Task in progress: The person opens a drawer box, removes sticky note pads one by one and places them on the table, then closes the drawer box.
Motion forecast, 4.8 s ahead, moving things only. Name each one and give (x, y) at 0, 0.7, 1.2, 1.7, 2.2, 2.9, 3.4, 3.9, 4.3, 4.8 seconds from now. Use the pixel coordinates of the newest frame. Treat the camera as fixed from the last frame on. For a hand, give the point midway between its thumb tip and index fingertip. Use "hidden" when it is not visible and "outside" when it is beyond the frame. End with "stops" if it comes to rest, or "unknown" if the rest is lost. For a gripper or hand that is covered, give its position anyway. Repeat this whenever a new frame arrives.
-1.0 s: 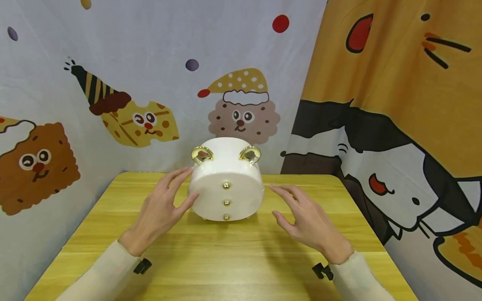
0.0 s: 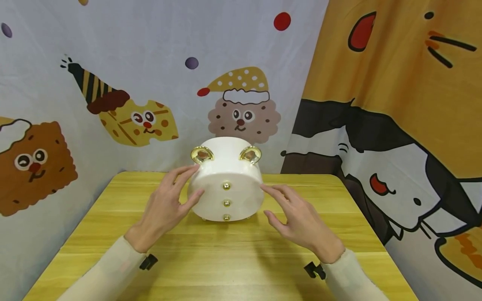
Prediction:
left hand: (200, 181) (206, 180) (211, 179) stops
right hand: (265, 201) (256, 201) (252, 199) (244, 197) (237, 195) (228, 192) stops

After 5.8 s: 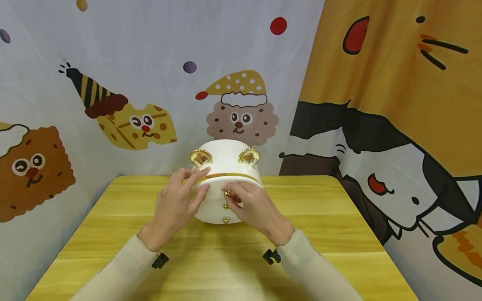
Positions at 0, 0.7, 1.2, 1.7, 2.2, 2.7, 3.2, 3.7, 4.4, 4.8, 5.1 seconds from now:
white drawer with gold knob: (224, 189) (225, 191) (225, 193) (225, 194) (225, 198) (225, 201) (226, 203) (225, 205) (225, 207) stops
right hand: (225, 196) (226, 200) (226, 203) (226, 206) (226, 211) (227, 215) (227, 219) (227, 222) (227, 227) (227, 230) (228, 231)

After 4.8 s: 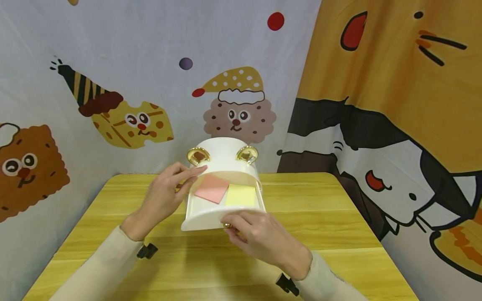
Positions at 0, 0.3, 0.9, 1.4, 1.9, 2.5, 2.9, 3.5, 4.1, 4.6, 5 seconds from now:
right hand: (225, 229) (226, 230) (226, 234) (225, 236) (226, 239) (229, 237) (234, 232) (241, 213) (234, 197) (229, 194) (223, 194)

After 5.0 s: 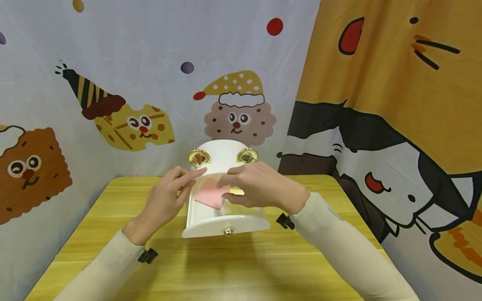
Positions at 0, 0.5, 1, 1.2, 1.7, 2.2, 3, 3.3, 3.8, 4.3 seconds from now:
pink sticky note pad: (212, 194) (212, 194) (212, 194) (211, 196) (211, 196) (211, 199) (211, 201) stops
right hand: (224, 195) (217, 198) (211, 201) (211, 201) (213, 204) (211, 203) (209, 205) stops

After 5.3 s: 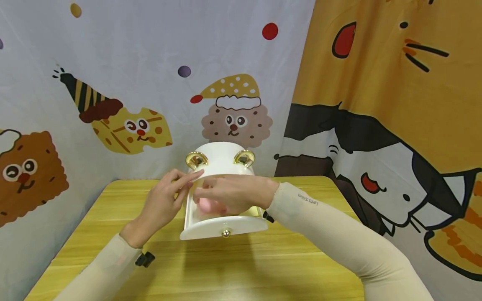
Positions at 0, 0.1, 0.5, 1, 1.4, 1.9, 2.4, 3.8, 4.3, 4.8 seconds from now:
pink sticky note pad: (211, 204) (210, 203) (208, 200) (206, 198) (207, 197) (210, 193) (214, 191) (239, 180) (250, 177) (257, 176)
right hand: (209, 209) (208, 208) (206, 206) (203, 203) (203, 202) (206, 199) (211, 197) (238, 188) (248, 185) (256, 183)

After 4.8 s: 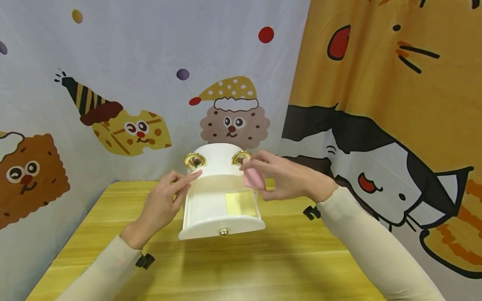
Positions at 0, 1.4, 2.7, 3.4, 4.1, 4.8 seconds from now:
pink sticky note pad: (254, 176) (274, 172) (282, 176) (287, 181) (289, 183) (291, 186)
right hand: (253, 183) (273, 176) (281, 179) (285, 182) (288, 183) (290, 186)

